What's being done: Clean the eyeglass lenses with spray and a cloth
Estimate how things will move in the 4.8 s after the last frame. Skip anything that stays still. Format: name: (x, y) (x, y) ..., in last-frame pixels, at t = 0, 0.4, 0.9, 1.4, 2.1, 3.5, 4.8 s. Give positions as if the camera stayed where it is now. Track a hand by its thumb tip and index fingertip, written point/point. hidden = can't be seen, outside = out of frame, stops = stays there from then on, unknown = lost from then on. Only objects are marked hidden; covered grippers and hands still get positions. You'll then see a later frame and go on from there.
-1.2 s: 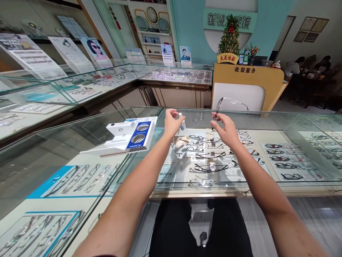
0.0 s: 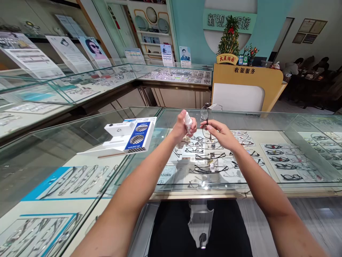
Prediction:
small white spray bottle: (188, 123) (191, 124) (192, 123) (182, 121) (175, 120) stops
dark round-framed eyeglasses: (206, 121) (203, 123) (210, 118) (212, 116) (213, 116) (212, 116) (210, 119)
beige cleaning cloth: (181, 143) (181, 143) (181, 143) (181, 143) (181, 143) (189, 126) (199, 130)
left hand: (184, 105)/(190, 128) (188, 108)/(193, 128) (191, 111)/(195, 129) unknown
right hand: (205, 125)/(200, 126) (203, 127)/(197, 128) (208, 121)/(202, 121) (212, 119)/(205, 118) (212, 117)/(206, 117) (212, 118)/(205, 118) (209, 121)/(202, 121)

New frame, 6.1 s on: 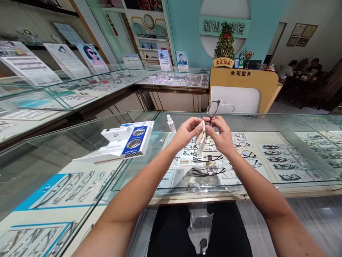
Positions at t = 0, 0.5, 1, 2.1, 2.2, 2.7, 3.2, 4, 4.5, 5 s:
dark round-framed eyeglasses: (211, 119) (207, 121) (210, 120) (209, 122) (209, 122) (206, 125) (204, 130) (200, 130) (205, 125) (209, 123)
beige cleaning cloth: (201, 136) (204, 139) (203, 137) (203, 136) (204, 136) (200, 128) (197, 132) (193, 132) (184, 124) (183, 132)
left hand: (205, 125)/(201, 125) (207, 137)/(205, 134) (208, 134)/(208, 132) (209, 129)/(207, 127) (206, 125)/(205, 129) (194, 115)/(202, 124) (207, 128)/(201, 127) (202, 121)/(195, 129) (179, 106)/(182, 117) (184, 130)/(185, 130)
right hand: (205, 126)/(203, 124) (204, 128)/(198, 126) (210, 122)/(201, 123) (207, 122)/(198, 126) (207, 124)/(198, 128) (204, 129)/(202, 135) (203, 130)/(201, 139) (198, 134)/(194, 144) (207, 123)/(200, 131) (211, 118)/(205, 128)

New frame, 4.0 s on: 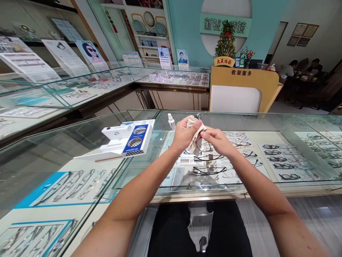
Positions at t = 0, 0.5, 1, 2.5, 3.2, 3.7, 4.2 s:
dark round-framed eyeglasses: (201, 129) (207, 124) (210, 122) (201, 109) (208, 62) (212, 66) (212, 68)
beige cleaning cloth: (194, 131) (185, 123) (184, 131) hidden (178, 132) stops
left hand: (204, 119)/(196, 128) (181, 105)/(183, 115) (185, 129)/(186, 129) (197, 115)/(181, 95) (201, 81)/(180, 53) (202, 80)/(185, 55) (206, 81)/(185, 55)
right hand: (200, 133)/(196, 143) (209, 121)/(202, 129) (213, 117)/(207, 127) (221, 114)/(224, 102) (225, 80)/(237, 57) (230, 81)/(235, 62) (228, 88)/(230, 70)

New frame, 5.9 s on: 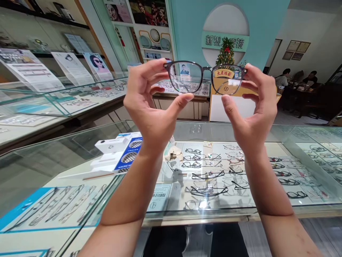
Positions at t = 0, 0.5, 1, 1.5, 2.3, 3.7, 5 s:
dark round-framed eyeglasses: (207, 76) (200, 78) (207, 86) (206, 86) (212, 90) (206, 88) (208, 93)
left hand: (197, 97)/(166, 63) (190, 95)/(165, 65) (201, 101)/(165, 72) (200, 99)/(170, 69) (201, 103)/(182, 83) (201, 104)/(163, 73) (184, 87)/(180, 93)
right hand: (225, 96)/(241, 62) (220, 99)/(240, 62) (245, 86)/(232, 77) (245, 85)/(236, 77) (242, 87)/(230, 83) (239, 84)/(227, 83) (211, 105)/(208, 105)

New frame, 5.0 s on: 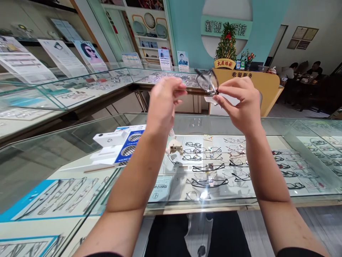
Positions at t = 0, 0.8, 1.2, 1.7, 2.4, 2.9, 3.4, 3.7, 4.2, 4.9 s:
dark round-framed eyeglasses: (208, 82) (205, 140) (206, 142) (206, 143) (208, 151) stops
wood-edged display case drawer: hidden hidden hidden hidden (199, 242) (199, 242) (199, 242) (212, 234) (215, 230) outside
left hand: (182, 75)/(178, 83) (176, 83)/(173, 85) (181, 82)/(178, 92) (204, 94)/(192, 107) (240, 225)/(231, 235) (227, 209)/(227, 211) (231, 202)/(229, 200) (238, 193)/(238, 193) (239, 191)/(239, 191) (253, 221)/(251, 218)
right hand: (212, 96)/(209, 96) (210, 139)/(208, 139) (212, 142)/(208, 143) (210, 140)/(206, 140) (276, 166)/(274, 164) (282, 165)/(277, 166) (283, 165)/(277, 167) (282, 168)/(274, 168) (283, 170)/(274, 169) (270, 156)/(266, 156)

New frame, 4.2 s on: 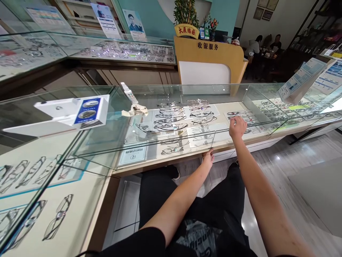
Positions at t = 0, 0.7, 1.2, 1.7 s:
wood-edged display case drawer: (182, 158) (179, 166) (148, 145) (155, 161)
left hand: (210, 147)/(211, 148) (219, 161)/(218, 161) (227, 163)/(226, 156) (229, 173)/(229, 166)
right hand: (234, 120)/(229, 121) (224, 110)/(223, 111) (204, 103)/(201, 104) (201, 104)/(200, 106)

